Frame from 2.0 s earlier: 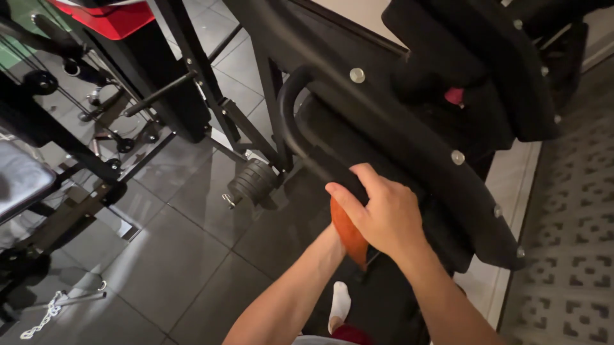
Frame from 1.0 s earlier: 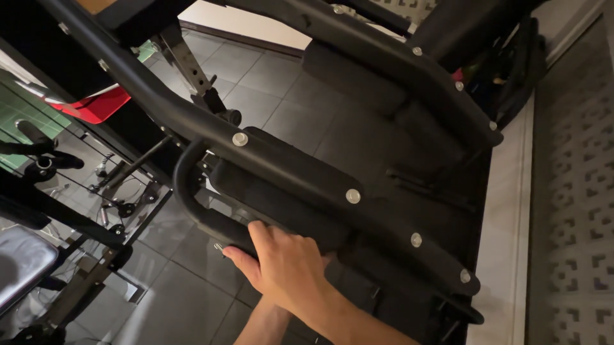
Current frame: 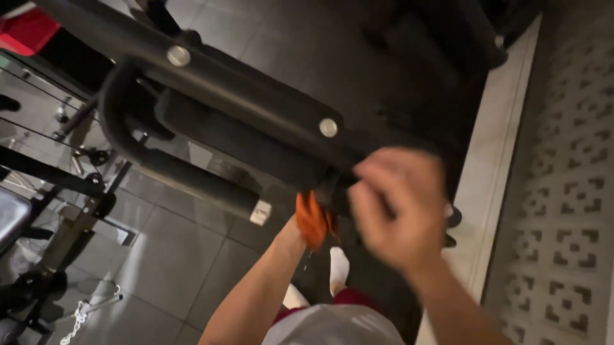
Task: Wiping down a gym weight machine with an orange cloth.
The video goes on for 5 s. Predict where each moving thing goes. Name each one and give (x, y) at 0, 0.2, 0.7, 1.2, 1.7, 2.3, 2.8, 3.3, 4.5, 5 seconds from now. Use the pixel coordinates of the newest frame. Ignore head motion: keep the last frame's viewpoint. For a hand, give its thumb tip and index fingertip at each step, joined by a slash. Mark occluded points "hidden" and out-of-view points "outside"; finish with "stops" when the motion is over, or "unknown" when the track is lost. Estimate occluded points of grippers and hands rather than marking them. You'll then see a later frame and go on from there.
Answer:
orange cloth: (313, 220) (324, 214) (321, 230) (401, 124) (328, 250) (334, 225) (138, 188) (303, 160) (324, 172) (311, 183)
left hand: (316, 203)/(318, 191) (336, 212)/(337, 199) (357, 215)/(356, 196) (371, 152)/(388, 127) (335, 218)/(338, 215) (324, 199)/(338, 196) (206, 205)/(181, 183) (289, 210)/(272, 169) (341, 212)/(336, 183) (311, 163)/(319, 145)
right hand: (360, 184)/(364, 167) (402, 174)/(414, 148) (386, 180)/(403, 156) (395, 176)/(411, 155) (385, 183)/(404, 154) (388, 184)/(409, 160) (398, 177)/(415, 148) (394, 91)/(385, 82) (400, 77)/(394, 72) (348, 158)/(348, 126)

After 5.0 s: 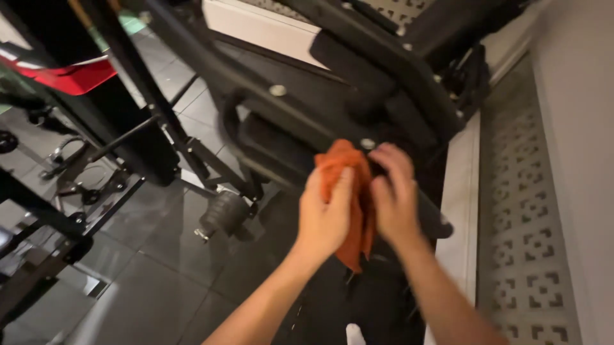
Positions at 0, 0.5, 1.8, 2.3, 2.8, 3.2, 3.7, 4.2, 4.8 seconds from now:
orange cloth: (349, 192) (428, 206) (381, 106) (390, 117) (401, 138) (395, 120) (396, 119) (433, 116) (394, 83)
left hand: (353, 174)/(356, 164) (455, 216)/(446, 187) (394, 162)/(394, 182) (426, 137)/(410, 136) (403, 95)/(380, 83) (405, 91)/(399, 53) (408, 102)/(395, 56) (413, 86)/(394, 59) (398, 81)/(384, 62)
right hand: (375, 177)/(375, 155) (436, 211)/(406, 192) (388, 121)/(382, 106) (398, 130)/(394, 113) (406, 153)/(404, 137) (392, 133)/(387, 123) (389, 133)/(381, 125) (442, 122)/(439, 106) (387, 78)/(378, 74)

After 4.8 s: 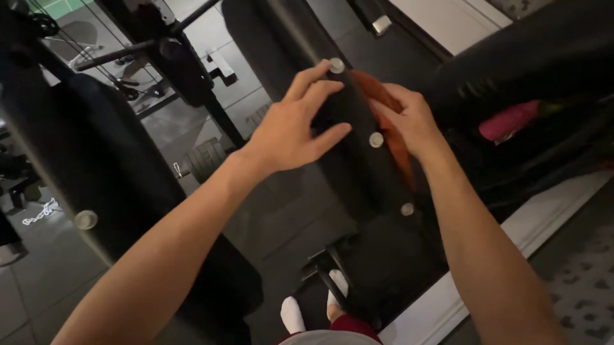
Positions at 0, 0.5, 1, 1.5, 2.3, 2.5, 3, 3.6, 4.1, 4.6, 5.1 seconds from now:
orange cloth: (384, 115) (399, 176) (372, 115) (425, 153) (280, 29) (299, 49) outside (264, 56) outside (253, 27) (267, 51)
left hand: (344, 129)/(339, 84) (325, 139)/(324, 91) (327, 142)/(328, 93) (333, 142)/(334, 93) (329, 140)/(338, 101) (338, 148)/(343, 124) (352, 177)/(347, 172) (333, 200)/(337, 191) (330, 217)/(328, 206) (328, 222)/(324, 210) (339, 216)/(330, 205)
right hand: (374, 103)/(368, 88) (403, 181)/(397, 160) (368, 120)/(367, 100) (427, 134)/(427, 123) (282, 42)/outside (307, 62)/(300, 26) (271, 38)/(249, 10) (269, 107)/(247, 88) (243, 45)/(221, 33) (270, 80)/(251, 71) (278, 96)/(270, 89)

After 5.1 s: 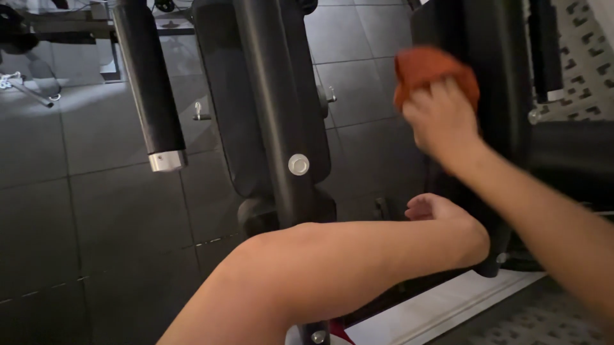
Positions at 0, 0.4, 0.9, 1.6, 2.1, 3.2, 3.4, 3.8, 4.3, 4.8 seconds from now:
orange cloth: (434, 75) (429, 41) (447, 158) (446, 254) (457, 314) (465, 87) (468, 43) (479, 49) (542, 146) (513, 95)
left hand: (424, 249)/(411, 234) (413, 245)/(405, 225) (422, 260)/(416, 252) (438, 259)/(434, 240) (474, 227)/(467, 203) (460, 214)/(471, 184) (463, 217)/(474, 185) (462, 217)/(470, 189) (453, 221)/(462, 193) (450, 220)/(459, 197)
right hand: (416, 117)/(413, 108) (406, 71)/(403, 62) (427, 193)/(426, 180) (416, 277)/(408, 258) (497, 312)/(487, 309) (480, 77)/(474, 64) (478, 34)/(472, 15) (480, 62)/(483, 44) (585, 130)/(577, 111) (516, 70)/(543, 29)

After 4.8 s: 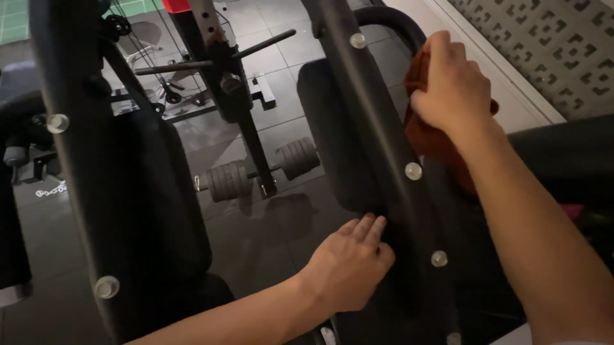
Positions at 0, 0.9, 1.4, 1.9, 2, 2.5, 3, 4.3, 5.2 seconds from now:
orange cloth: (427, 120) outside (314, 10) (302, 17) (310, 33) (381, 158) (457, 257) (456, 331) (397, 285)
left hand: (369, 273)/(378, 244) (363, 273)/(374, 245) (372, 271)/(376, 250) (371, 270)/(377, 252) (368, 274)/(377, 255) (370, 293)/(383, 268) (392, 283)/(406, 257) (367, 296)/(376, 268) (381, 297)/(324, 261)
right hand: (421, 94)/(432, 51) (368, 10)/outside outside (309, 19)/outside (318, 37)/(302, 21) (391, 172)/(390, 137) (452, 293)/(465, 262) (468, 330)/(468, 305) (402, 274)/(400, 249)

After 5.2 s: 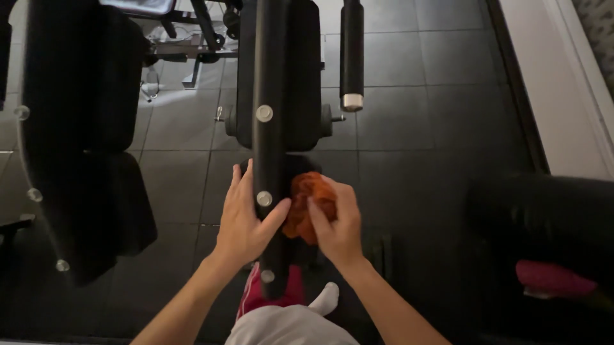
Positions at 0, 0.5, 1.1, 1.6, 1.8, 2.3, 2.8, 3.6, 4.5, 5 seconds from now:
orange cloth: (307, 204) (324, 211) (345, 86) (336, 168) (396, 67) (340, 50) outside outside outside outside
left hand: (287, 206)/(254, 162) (285, 227)/(251, 175) (319, 266)/(279, 215) (333, 157)/(291, 134) (411, 100)/(383, 80) (363, 117)/(345, 125) (367, 20)/(331, 22) outside/(240, 27) (233, 83)/(217, 100) outside
right hand: (316, 197)/(323, 177) (337, 206)/(336, 188) (370, 108)/(361, 111) (366, 146)/(354, 132) (409, 41)/(392, 30) (347, 60)/(334, 24) outside outside outside outside

